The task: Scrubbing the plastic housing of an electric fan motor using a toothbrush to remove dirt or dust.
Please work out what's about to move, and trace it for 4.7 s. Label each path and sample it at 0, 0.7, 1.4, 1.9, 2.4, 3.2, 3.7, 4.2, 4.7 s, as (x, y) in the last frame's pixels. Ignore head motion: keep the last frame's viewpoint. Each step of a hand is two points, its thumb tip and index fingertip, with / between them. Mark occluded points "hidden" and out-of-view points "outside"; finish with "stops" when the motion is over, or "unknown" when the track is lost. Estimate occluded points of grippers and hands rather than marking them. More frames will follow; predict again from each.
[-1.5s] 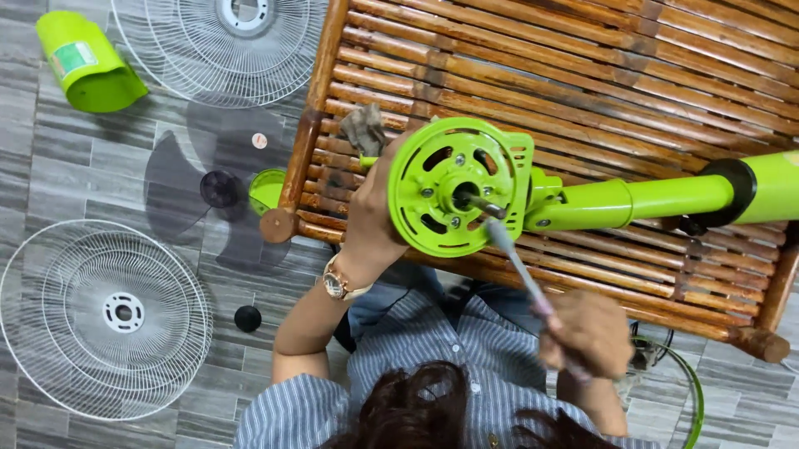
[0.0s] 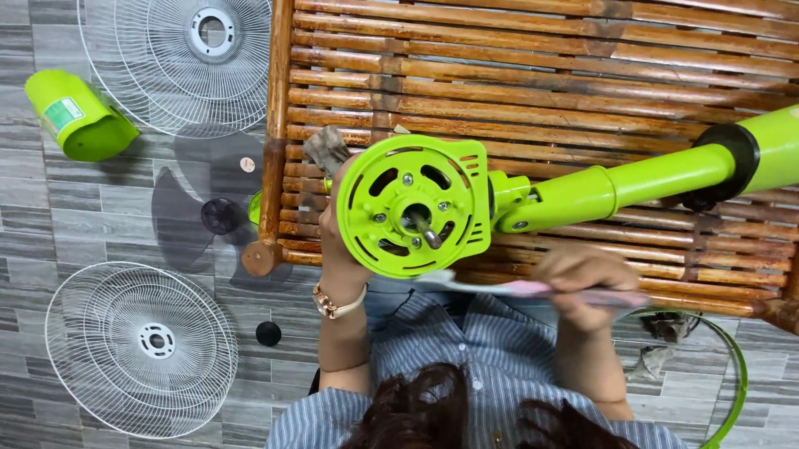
pink and grey toothbrush: (527, 289) (522, 281) (580, 258) (698, 207) (529, 253) (578, 264) (571, 269) (566, 265) (507, 247)
left hand: (423, 213)/(383, 161) (428, 220)/(393, 164) (429, 223)/(398, 165) (430, 226)/(400, 166) (430, 227)/(398, 166) (428, 228)/(393, 169) (430, 229)/(396, 169) (431, 231)/(399, 168) (435, 232)/(405, 167)
right hand: (550, 300)/(558, 291) (548, 284)/(556, 277) (598, 270)/(605, 265) (743, 263)/(719, 245) (548, 286)/(565, 278) (609, 279)/(609, 274) (595, 278)/(599, 286) (595, 307)/(599, 290) (541, 261)/(545, 266)

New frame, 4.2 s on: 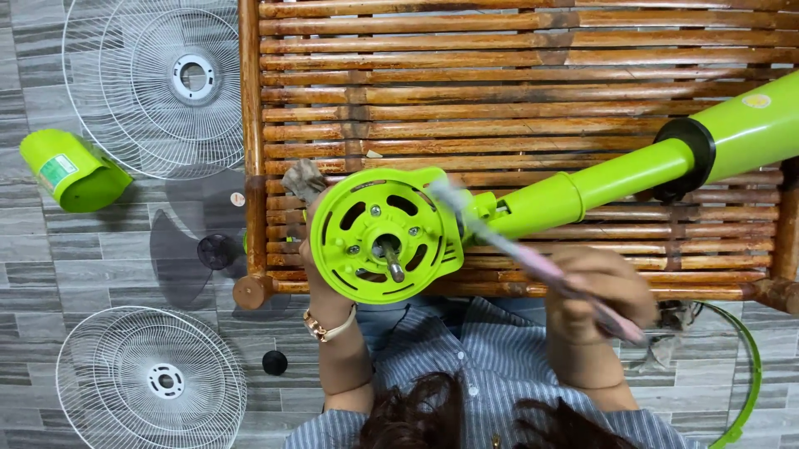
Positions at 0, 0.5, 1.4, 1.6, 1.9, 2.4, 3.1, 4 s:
pink and grey toothbrush: (536, 263) (479, 251) (480, 244) (484, 245) (504, 249) (505, 264) (463, 297) (588, 297)
left hand: (406, 243)/(366, 188) (408, 244)/(370, 187) (411, 249)/(372, 191) (411, 249)/(371, 191) (409, 251)/(371, 193) (405, 246)/(364, 190) (398, 245)/(355, 192) (395, 236)/(345, 179)
right hand: (566, 301)/(571, 284) (512, 262)/(518, 266) (508, 257)/(507, 254) (513, 256)/(512, 254) (533, 257)/(538, 261) (543, 278)/(546, 282) (490, 319)/(496, 299) (663, 360)/(625, 297)

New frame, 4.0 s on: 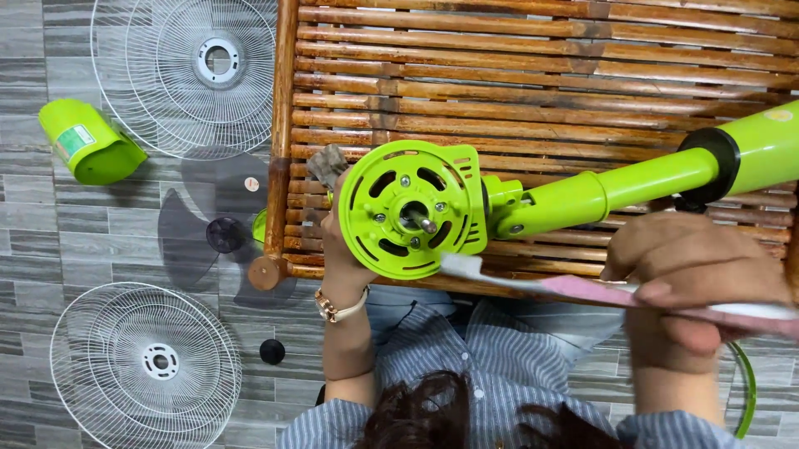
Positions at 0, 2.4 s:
pink and grey toothbrush: (612, 294) (584, 187)
left hand: (409, 231)/(367, 168) (419, 230)/(383, 179)
right hand: (690, 357)/(648, 298) (703, 241)/(637, 216)

